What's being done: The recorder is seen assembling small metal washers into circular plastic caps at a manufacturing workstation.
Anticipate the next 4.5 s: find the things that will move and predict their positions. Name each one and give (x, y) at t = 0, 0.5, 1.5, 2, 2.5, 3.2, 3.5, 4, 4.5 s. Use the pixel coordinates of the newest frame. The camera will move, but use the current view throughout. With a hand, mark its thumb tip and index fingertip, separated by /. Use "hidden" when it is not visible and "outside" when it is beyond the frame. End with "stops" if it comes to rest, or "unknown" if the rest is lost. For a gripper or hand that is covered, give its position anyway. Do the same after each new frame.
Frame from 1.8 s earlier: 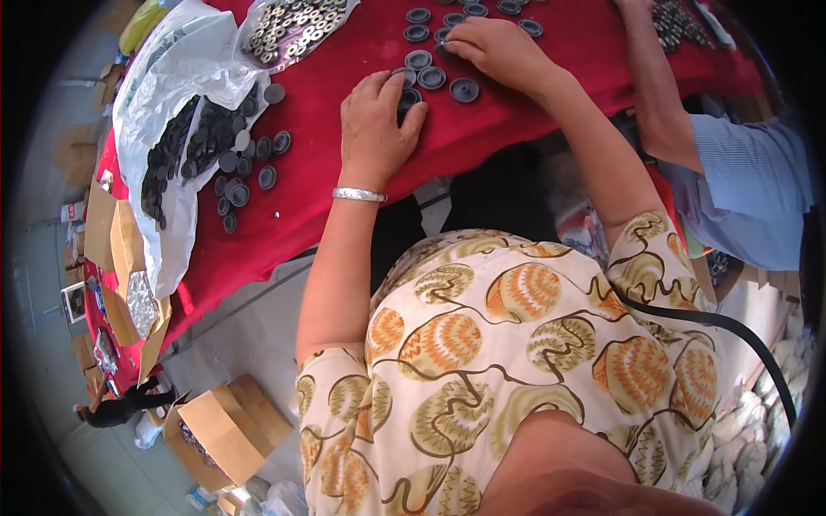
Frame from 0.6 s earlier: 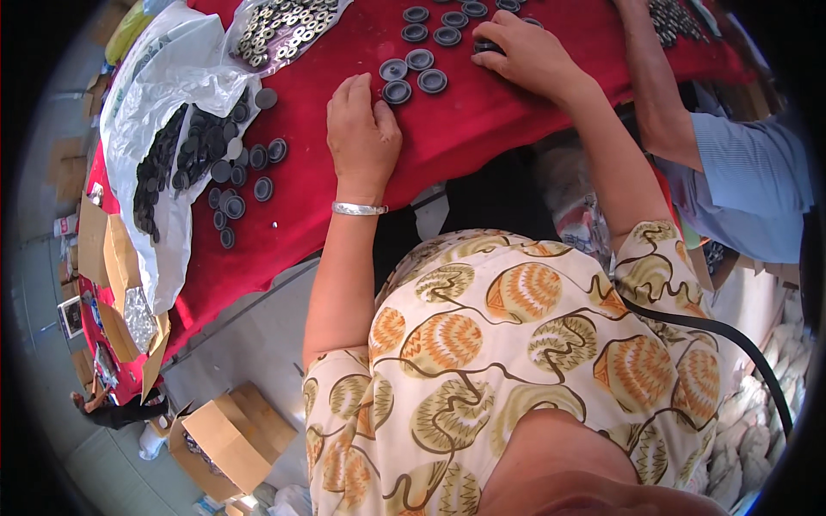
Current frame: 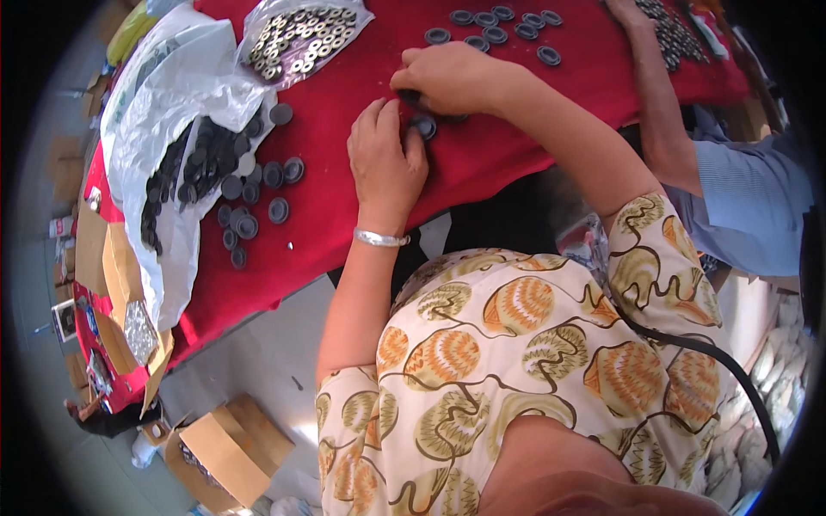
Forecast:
pale grey plastic cap: (245, 164) (245, 164) (245, 164) (245, 164) (316, 100) (315, 92) (301, 102) (370, 35) hidden
dark grey cap with stem: (409, 94) outside hidden hidden hidden hidden hidden hidden hidden
dark grey plastic cap: (422, 126) (422, 126) (468, 91) (486, 86) (501, 81) stops
left hand: (412, 129)/(396, 102) (426, 141)/(411, 111) (446, 91)/(429, 70) (280, 208)/(242, 191) (399, 134)/(366, 106) (303, 90)/(308, 90) (289, 101)/(292, 96) (304, 85)/(316, 92) (311, 88)/(321, 96)
right hand: (423, 95)/(402, 84) outside (496, 43)/(483, 32) (428, 61)/(414, 40) (321, 98)/(309, 87) (331, 78)/(321, 68) (319, 89)/(317, 94) (391, 20)/(387, 29) unknown

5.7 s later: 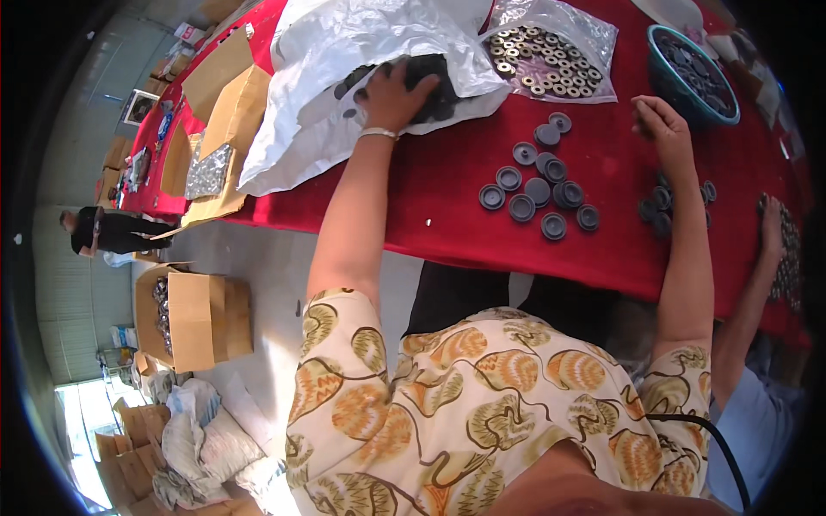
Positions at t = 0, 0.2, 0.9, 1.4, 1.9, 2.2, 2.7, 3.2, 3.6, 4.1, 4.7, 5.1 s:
white plastic bag: (355, 71) (353, 76) (356, 81) (358, 78) (391, 62) stops
dark grey cap with stem: (560, 123) (560, 123) (560, 123) (560, 123) (560, 123) (560, 123) (560, 123) (560, 118) (601, 148) (601, 148) (622, 142) (670, 95)
dark grey plastic cap: (547, 134) (547, 134) (547, 134) (547, 134) (575, 157) (596, 165) (596, 165) (596, 165) (596, 165) (610, 159) (633, 167) (633, 167)
left hand: (426, 80)/(399, 68) (468, 96)/(439, 75) (464, 57)/(463, 42) (457, 102)/(455, 87) (478, 118)/(469, 101) (518, 154)/(510, 130) (613, 228)/(621, 197) (558, 119)/(552, 109) (582, 127)/(581, 117) (594, 147)/(584, 136) (566, 112)/(573, 111) (579, 131)/(583, 124)
right hand: (640, 104)/(630, 100) (634, 107)/(622, 103) (629, 111)/(619, 108) (573, 141)/(564, 123) (583, 146)/(575, 132) (609, 131)/(605, 122) (615, 123)/(609, 113) (614, 145)/(613, 130) (624, 144)/(621, 131) (625, 145)/(627, 136) (618, 156)/(619, 135) (666, 105)/(667, 83)

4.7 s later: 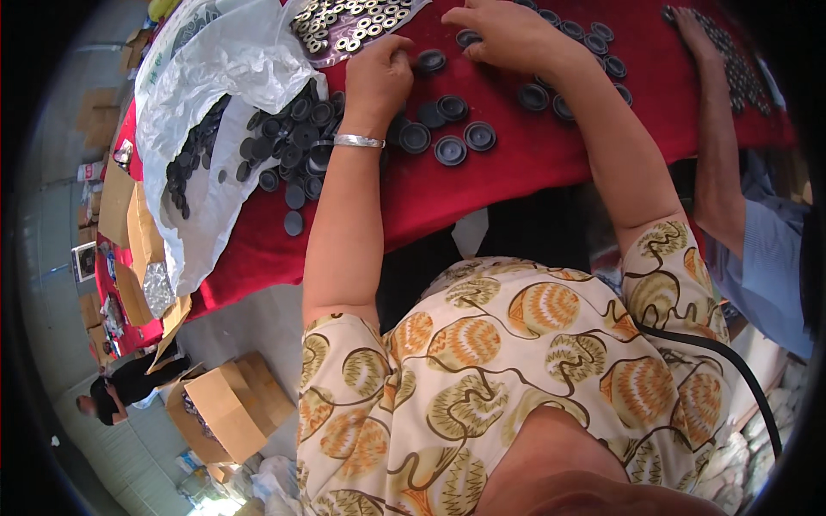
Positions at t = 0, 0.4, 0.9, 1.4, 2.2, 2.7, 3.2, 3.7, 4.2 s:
dark grey plastic cap: (450, 151) (450, 151) (462, 146) (468, 145) (482, 143) (482, 143) (482, 143) hidden hidden
dark grey cap with stem: (469, 39) outside hidden hidden hidden hidden hidden hidden hidden
dark grey plastic cap: hidden hidden hidden hidden (438, 134) (438, 134) (438, 134) (444, 127) (467, 92)
left hand: (399, 48)/(407, 42) (416, 58)/(418, 49) (398, 38)/(401, 32) (406, 43)/(407, 39) (417, 50)/(418, 45) (428, 57)/(434, 44) (387, 41)/(394, 37) (399, 42)/(400, 35) (393, 39)/(394, 31)
right hand: (474, 55)/(465, 34) outside (465, 116)/(445, 89) (456, 109)/(437, 93) (461, 70)/(457, 57) (486, 33)/(482, 29) (480, 106)/(467, 82) (453, 119)/(449, 96) (484, 58)/(482, 44)

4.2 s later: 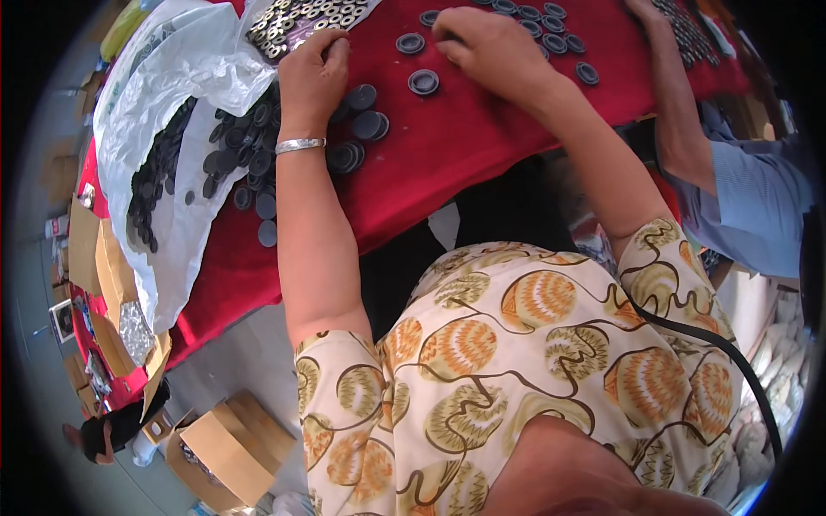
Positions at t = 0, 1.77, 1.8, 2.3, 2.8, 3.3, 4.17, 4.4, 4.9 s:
dark grey cap with stem: hidden (310, 108) (310, 108) (310, 108) (310, 108) (310, 108) (383, 78) outside hidden
left hand: (344, 40)/(345, 32) (288, 40)/(295, 34) (279, 41)/(288, 37) (280, 63)/(283, 57) (287, 49)/(290, 45) (245, 70)/(251, 65) (254, 59)/(260, 55) (264, 61)/(269, 57) (233, 62)/(244, 57)
right hand: (437, 47)/(434, 33) (393, 88)/(385, 76) (396, 89)/(390, 76) (416, 44)/(398, 39) outside (418, 5)/outside (401, 81)/(387, 69) outside (371, 36)/(355, 20)

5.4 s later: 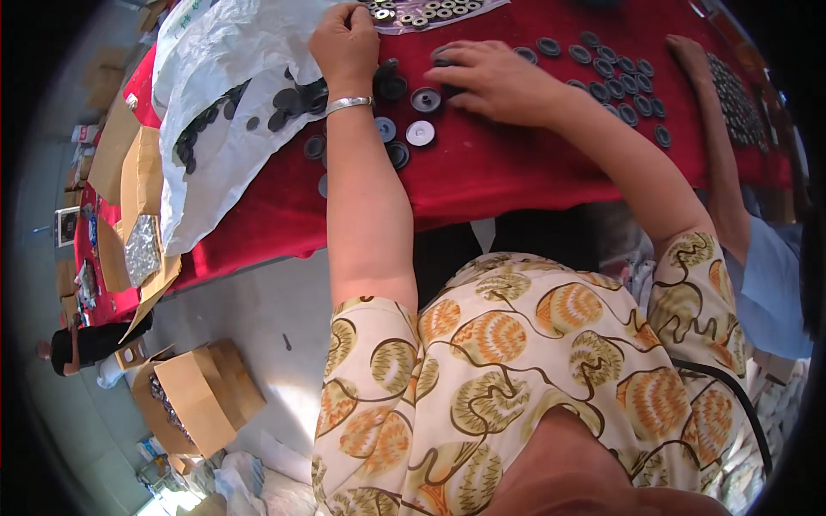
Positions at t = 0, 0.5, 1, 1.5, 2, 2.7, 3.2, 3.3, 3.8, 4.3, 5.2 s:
dark grey cap with stem: (425, 99) (425, 99) (425, 99) (425, 99) (481, 78) hidden hidden hidden hidden hidden hidden
left hand: (349, 11)/(360, 16) (383, 26)/(380, 26) (429, 36)/(426, 36) (379, 44)/(375, 49) (433, 57)/(420, 41) (407, 29)/(412, 36) (449, 11)/(465, 8) (528, 118)/(539, 108) (591, 160)/(590, 111) (561, 141)/(562, 105) (580, 153)/(578, 131)
right hand: (450, 100)/(429, 79) (489, 30)/(482, 22) (511, 51)/(499, 39) (485, 34)/(488, 28) (484, 81)/(476, 57) outside (514, 38)/(501, 38) (476, 12)/(462, 12) (575, 55)/(564, 36) (611, 71)/(601, 53) (616, 110)/(610, 105)

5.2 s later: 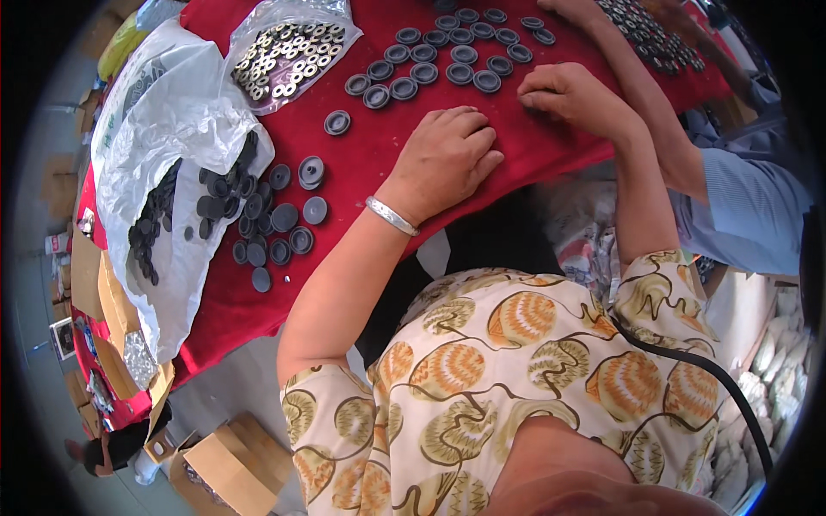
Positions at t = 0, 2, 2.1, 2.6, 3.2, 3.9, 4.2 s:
dark grey plastic cap: (337, 123) (390, 102) (391, 100) (379, 108) (379, 108) (340, 129) hidden
left hand: (498, 160)/(491, 138) (373, 92)/(387, 86) (372, 91)/(386, 86) (350, 100)/(366, 93) (407, 113)/(407, 107) (324, 126)/(325, 117) (280, 151)/(283, 140)
right hand: (528, 99)/(521, 95) (429, 66)/(413, 57) (424, 59)/(411, 52) (421, 59)/(414, 51) (426, 46)/(421, 44) (366, 95)/(357, 103) (384, 91)/(370, 90)

